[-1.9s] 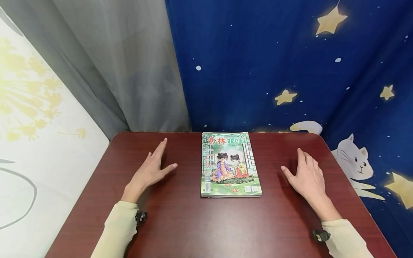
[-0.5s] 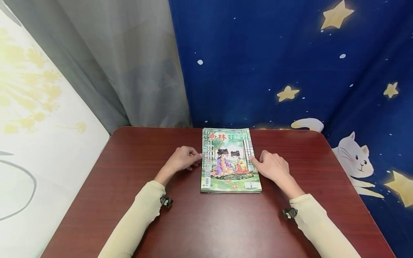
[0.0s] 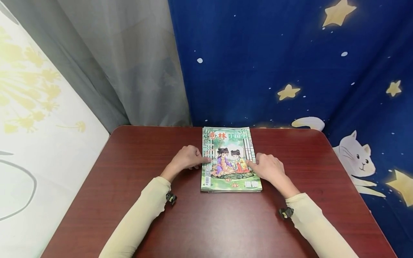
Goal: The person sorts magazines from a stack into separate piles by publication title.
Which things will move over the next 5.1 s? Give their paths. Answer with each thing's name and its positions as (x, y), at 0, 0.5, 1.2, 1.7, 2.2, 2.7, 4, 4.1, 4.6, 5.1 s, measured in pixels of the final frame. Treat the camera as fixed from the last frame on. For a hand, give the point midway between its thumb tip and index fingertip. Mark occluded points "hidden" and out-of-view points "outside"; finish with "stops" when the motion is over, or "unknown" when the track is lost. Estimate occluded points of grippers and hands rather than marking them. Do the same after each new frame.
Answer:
green illustrated magazine: (230, 158) (230, 157) (233, 157) (245, 155) (265, 157) (283, 160) (287, 164) stops
left hand: (200, 163) (201, 163) (205, 160) (217, 157) (235, 160) (254, 164) (261, 166) (261, 166) (256, 155) (247, 149)
right hand: (250, 165) (250, 164) (253, 162) (266, 161) (287, 162) (305, 166) (310, 172) (311, 172) (310, 172) (282, 161)

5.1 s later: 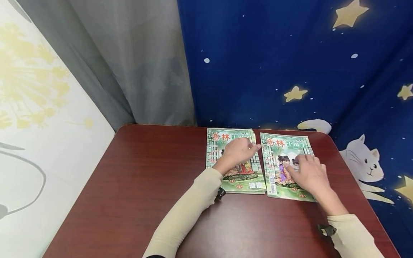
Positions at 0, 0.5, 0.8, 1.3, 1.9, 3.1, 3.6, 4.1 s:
green illustrated magazine: (233, 159) (233, 159) (233, 159) (233, 159) (233, 159) (235, 155) (246, 157) (268, 155)
left hand: (253, 151) (220, 141) (207, 142) (202, 159) (205, 161) (207, 153) (218, 153) (239, 151)
right hand: (288, 164) (257, 164) (257, 161) (255, 169) (255, 168) (256, 162) (268, 162) (292, 162)

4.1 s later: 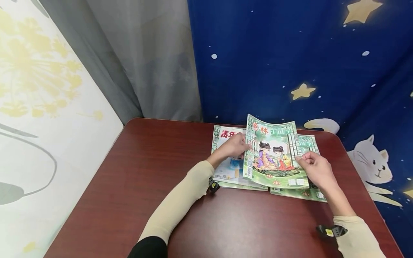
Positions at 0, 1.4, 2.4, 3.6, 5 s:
green illustrated magazine: (273, 153) (301, 161) (298, 163) stops
left hand: (244, 147) (271, 161) (268, 159) (216, 140) (216, 147)
right hand: (296, 160) (328, 167) (328, 171) (267, 156) (257, 157)

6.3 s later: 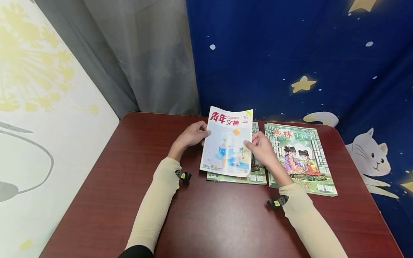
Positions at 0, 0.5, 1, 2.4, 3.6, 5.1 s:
white and light blue magazine with red title: (228, 141) (202, 142) (184, 144) (177, 149) stops
left hand: (204, 132) (179, 134) (162, 137) (156, 136) (201, 147) (210, 146)
right hand: (245, 142) (216, 140) (200, 142) (204, 142) (257, 149) (259, 151)

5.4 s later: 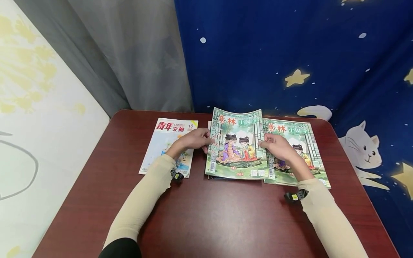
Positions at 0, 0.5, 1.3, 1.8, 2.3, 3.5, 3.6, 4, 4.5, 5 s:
green illustrated magazine: (237, 144) (260, 146) (290, 153) stops
left hand: (207, 141) (230, 143) (259, 154) (260, 154) (259, 154) (212, 146) (207, 146) (202, 148) (206, 149) (206, 149)
right hand: (260, 145) (285, 146) (313, 154) (314, 156) (315, 158) (264, 149) (259, 150) (250, 150) (251, 155) (250, 154)

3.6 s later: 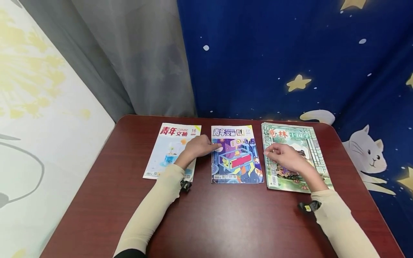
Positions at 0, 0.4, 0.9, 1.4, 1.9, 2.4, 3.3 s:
purple illustrated magazine: (236, 153) (236, 153) (235, 153) (235, 153) (234, 151) (226, 141) (195, 139)
left hand: (210, 150) (205, 152) (209, 153) (209, 153) (209, 145) (200, 136) (170, 133)
right hand: (262, 154) (253, 154) (254, 159) (253, 158) (251, 154) (244, 143) (212, 140)

